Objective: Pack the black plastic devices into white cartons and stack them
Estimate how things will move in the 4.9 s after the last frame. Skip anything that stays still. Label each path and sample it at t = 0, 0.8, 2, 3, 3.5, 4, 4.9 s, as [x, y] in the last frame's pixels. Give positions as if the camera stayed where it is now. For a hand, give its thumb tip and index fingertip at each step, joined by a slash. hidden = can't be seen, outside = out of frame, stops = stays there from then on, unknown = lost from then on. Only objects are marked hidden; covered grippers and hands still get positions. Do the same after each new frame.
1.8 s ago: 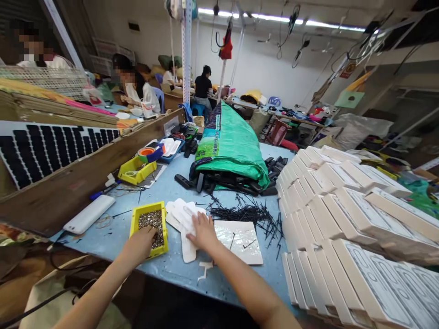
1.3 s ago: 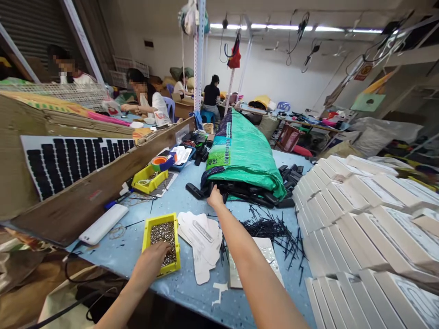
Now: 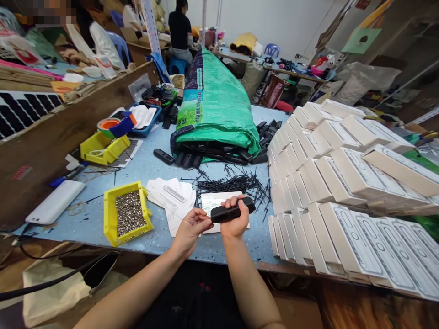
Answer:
black plastic device: [232, 211] [225, 205] [225, 203] [195, 220] hidden hidden hidden
white printed carton: [174, 195] [181, 197] [184, 235] [193, 223] [195, 225] [199, 232] [390, 242]
left hand: [213, 220]/[206, 216] [179, 210]/[185, 206] [190, 212]/[185, 197] [200, 231]/[193, 208] [204, 230]/[198, 210] [203, 223]/[192, 200] [138, 210]/[138, 213]
right hand: [240, 200]/[238, 200] [215, 213]/[219, 199] [226, 211]/[213, 203] [218, 210]/[215, 209] [202, 215]/[198, 207] [188, 246]/[200, 208] [201, 165]/[194, 158]

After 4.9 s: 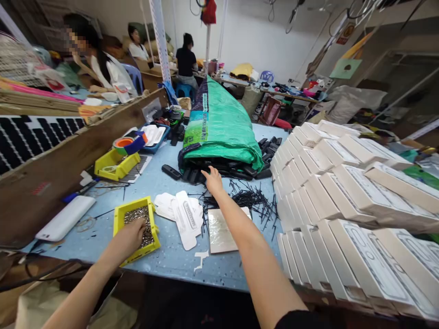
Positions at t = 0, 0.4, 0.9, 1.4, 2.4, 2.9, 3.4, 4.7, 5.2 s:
black plastic device: [204, 175] [219, 193] [223, 222] [225, 230] [241, 221] [241, 221] [241, 221] [252, 230] [248, 239]
white printed carton: [187, 219] [187, 219] [187, 219] [187, 219] [197, 237] [199, 249] [198, 254] [186, 244] [186, 244]
left hand: [146, 227]/[146, 230] [153, 222]/[152, 220] [207, 233]/[202, 228] [209, 241]/[203, 244] [200, 244]/[208, 236] [200, 262]/[200, 234] [213, 257]/[203, 215] [224, 252]/[221, 245] [225, 248]/[226, 256]
right hand: [208, 180]/[201, 174] [222, 189]/[219, 186] [238, 206]/[233, 208] [237, 215]/[234, 220] [213, 238]/[213, 221] [211, 248]/[211, 250] [213, 241]/[204, 232] [255, 223]/[255, 218] [248, 231]/[249, 230]

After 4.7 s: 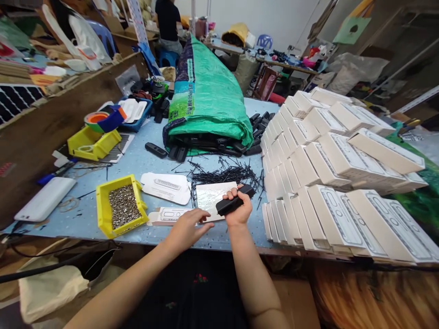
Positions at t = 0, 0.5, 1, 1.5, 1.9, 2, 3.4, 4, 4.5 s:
black plastic device: [235, 200] [230, 209] [230, 200] [240, 198] [226, 197] [226, 196] [214, 202] [228, 192] [229, 194]
white printed carton: [169, 217] [169, 217] [170, 216] [181, 205] [180, 211] [180, 210] [183, 205] stops
left hand: [208, 221]/[207, 215] [211, 218]/[211, 225] [199, 224]/[203, 216] [185, 214]/[183, 197] [185, 215]/[186, 202] [185, 215]/[186, 202] [174, 195]/[185, 193] [177, 205]/[184, 204] [182, 207]/[179, 219]
right hand: [238, 193]/[239, 190] [231, 201]/[233, 201] [229, 196]/[233, 195] [241, 192]/[243, 192] [219, 195]/[224, 195] [222, 193]/[225, 193] [229, 205]/[216, 195] [243, 181]/[227, 183] [246, 181]/[232, 184]

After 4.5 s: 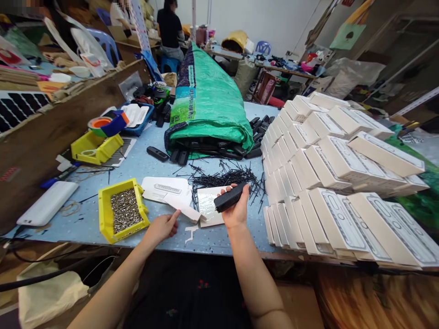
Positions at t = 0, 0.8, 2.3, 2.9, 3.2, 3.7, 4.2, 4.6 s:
black plastic device: [231, 197] [230, 210] [236, 202] [239, 204] [241, 205] [241, 204] [239, 197] [230, 193]
left hand: [184, 210]/[181, 222] [213, 222]/[212, 232] [217, 214]/[216, 222] [218, 214]/[221, 218] [219, 216]/[220, 211] [220, 213]/[220, 216] [214, 221]/[215, 211] [209, 227]/[212, 218]
right hand: [248, 184]/[233, 187] [235, 198]/[231, 201] [238, 191]/[238, 196] [241, 192]/[240, 197] [243, 193]/[243, 198] [243, 193]/[244, 198] [235, 186]/[239, 185] [223, 187]/[227, 190]

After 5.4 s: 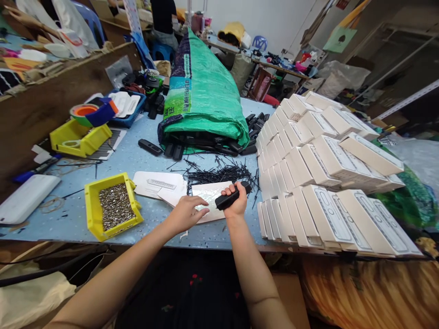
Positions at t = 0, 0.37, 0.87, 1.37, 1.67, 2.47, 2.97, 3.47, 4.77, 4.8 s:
black plastic device: [233, 196] [232, 200] [234, 200] [239, 199] [239, 199] [237, 192] [233, 190] [239, 196] [188, 209] [188, 209]
white printed carton: [172, 197] [172, 197] [172, 197] [172, 197] [172, 197] [172, 197] [172, 197] [182, 207] [185, 214] [185, 214]
left hand: [209, 210]/[210, 208] [214, 212]/[214, 220] [214, 211]/[214, 219] [217, 210]/[218, 210] [217, 208]/[218, 212] [207, 221]/[210, 214] [208, 221]/[210, 215] [176, 211]/[184, 203] [187, 222]/[181, 195] [187, 222]/[181, 195]
right hand: [238, 182]/[236, 187] [239, 187]/[236, 191] [237, 188]/[237, 194] [245, 188]/[244, 192] [244, 189]/[243, 193] [236, 186]/[238, 188] [226, 185]/[229, 186] [244, 182]/[246, 186] [201, 208]/[201, 201] [194, 211]/[192, 206]

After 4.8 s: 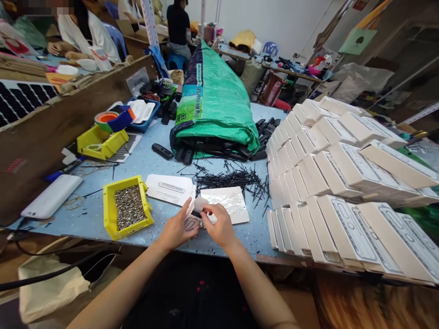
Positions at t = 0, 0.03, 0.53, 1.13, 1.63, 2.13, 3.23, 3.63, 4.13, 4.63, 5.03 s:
white printed carton: [194, 218] [194, 217] [191, 219] [383, 232] [367, 230] stops
black plastic device: hidden hidden hidden hidden [186, 155] [200, 182] [224, 198] [232, 205] [230, 201] stops
white printed carton: [170, 189] [170, 189] [170, 189] [170, 189] [170, 189] [170, 189] [170, 189] [172, 188] [173, 189] [189, 211] [187, 222]
left hand: [195, 225]/[191, 198] [195, 225]/[190, 198] [198, 219]/[186, 192] [143, 191]/[136, 183] [135, 207]/[135, 212] [155, 202]/[156, 202] [205, 207]/[198, 208] [184, 207]/[187, 190] [166, 202]/[178, 186] [193, 219]/[199, 213] [190, 236]/[194, 205]
right hand: [210, 213]/[210, 205] [203, 215]/[201, 210] [195, 211]/[191, 205] [374, 243]/[401, 217] [196, 164]/[185, 155] [198, 179]/[202, 171] [231, 186]/[229, 191] [220, 198]/[224, 199] [227, 195]/[233, 187] [200, 216]/[197, 201] [198, 229]/[203, 229]

